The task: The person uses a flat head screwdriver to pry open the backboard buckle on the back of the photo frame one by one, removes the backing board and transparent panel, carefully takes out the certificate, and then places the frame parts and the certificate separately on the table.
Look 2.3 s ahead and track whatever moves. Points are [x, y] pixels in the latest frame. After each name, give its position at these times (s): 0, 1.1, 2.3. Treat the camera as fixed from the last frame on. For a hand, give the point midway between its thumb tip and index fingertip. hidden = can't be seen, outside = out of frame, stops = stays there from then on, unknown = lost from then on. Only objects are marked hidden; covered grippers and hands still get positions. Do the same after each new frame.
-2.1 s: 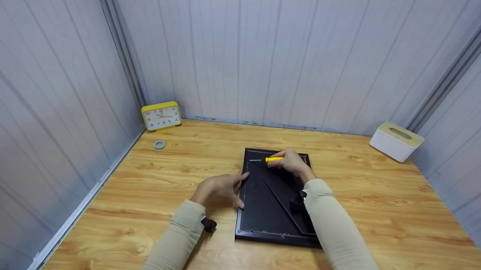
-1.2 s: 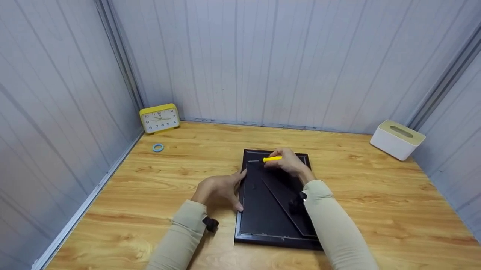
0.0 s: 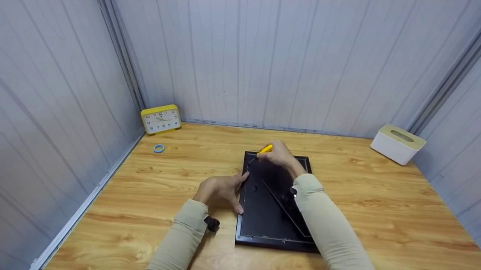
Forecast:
yellow-handled flat head screwdriver: [262, 151] [250, 145] [254, 148]

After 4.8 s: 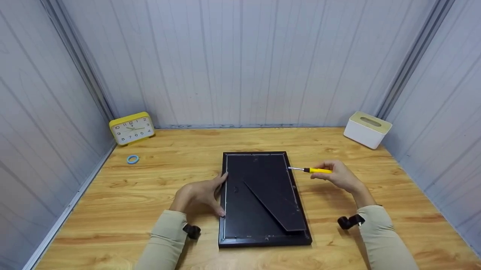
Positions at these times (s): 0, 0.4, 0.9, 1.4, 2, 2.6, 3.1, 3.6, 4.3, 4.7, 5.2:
yellow-handled flat head screwdriver: [311, 170] [321, 174] [325, 180] [329, 187] [330, 188] stops
right hand: [309, 172] [319, 176] [324, 180] [328, 186] [329, 188] [328, 176] [300, 173] [278, 186] [270, 205] [271, 197] [273, 190]

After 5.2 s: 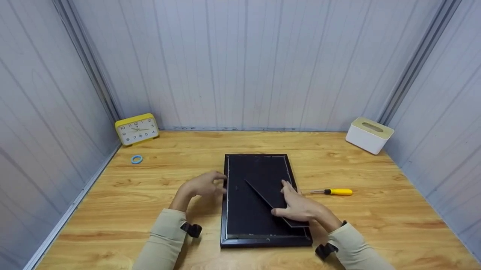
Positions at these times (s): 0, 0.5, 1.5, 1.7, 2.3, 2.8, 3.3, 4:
black backing board with stand: [261, 194] [261, 193] [261, 193] [262, 193] [261, 190] [254, 178] [252, 176] [255, 174]
left hand: [226, 182] [226, 177] [228, 180] [228, 180] [227, 178] [223, 172] stops
right hand: [274, 193] [274, 193] [274, 193] [273, 194] [283, 192] [283, 191] [283, 192] [287, 186]

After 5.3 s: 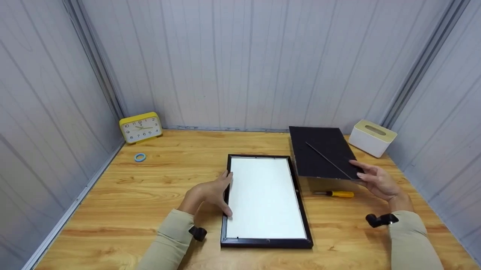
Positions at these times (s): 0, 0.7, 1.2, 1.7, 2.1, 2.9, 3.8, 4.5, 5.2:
left hand: [231, 191] [229, 193] [230, 193] [230, 193] [230, 195] [230, 195] [230, 195] [228, 200] [228, 195]
right hand: [352, 166] [350, 168] [343, 169] [341, 172] [344, 175] [346, 175] [287, 196] [282, 204] [283, 211]

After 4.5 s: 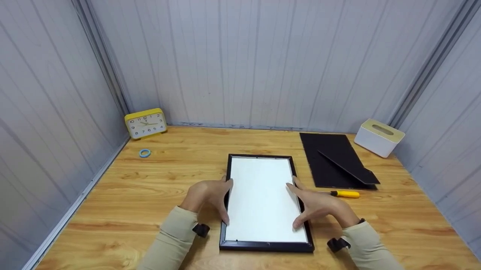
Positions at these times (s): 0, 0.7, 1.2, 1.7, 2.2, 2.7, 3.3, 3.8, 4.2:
right hand: [286, 202] [287, 209] [286, 211] [286, 208] [284, 203] [286, 204] [289, 192] [289, 187] [289, 187]

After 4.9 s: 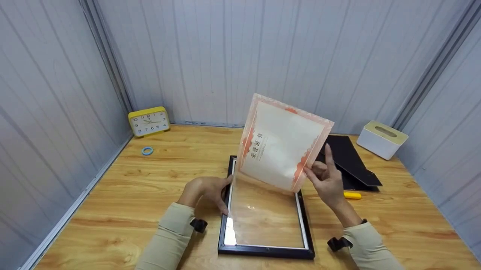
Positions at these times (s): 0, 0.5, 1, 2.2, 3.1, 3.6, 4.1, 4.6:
white certificate with red border: [283, 143] [291, 140] [292, 126] [266, 144] stops
right hand: [309, 159] [307, 158] [302, 141] [267, 151] [272, 148] [270, 157] [268, 161] [268, 162]

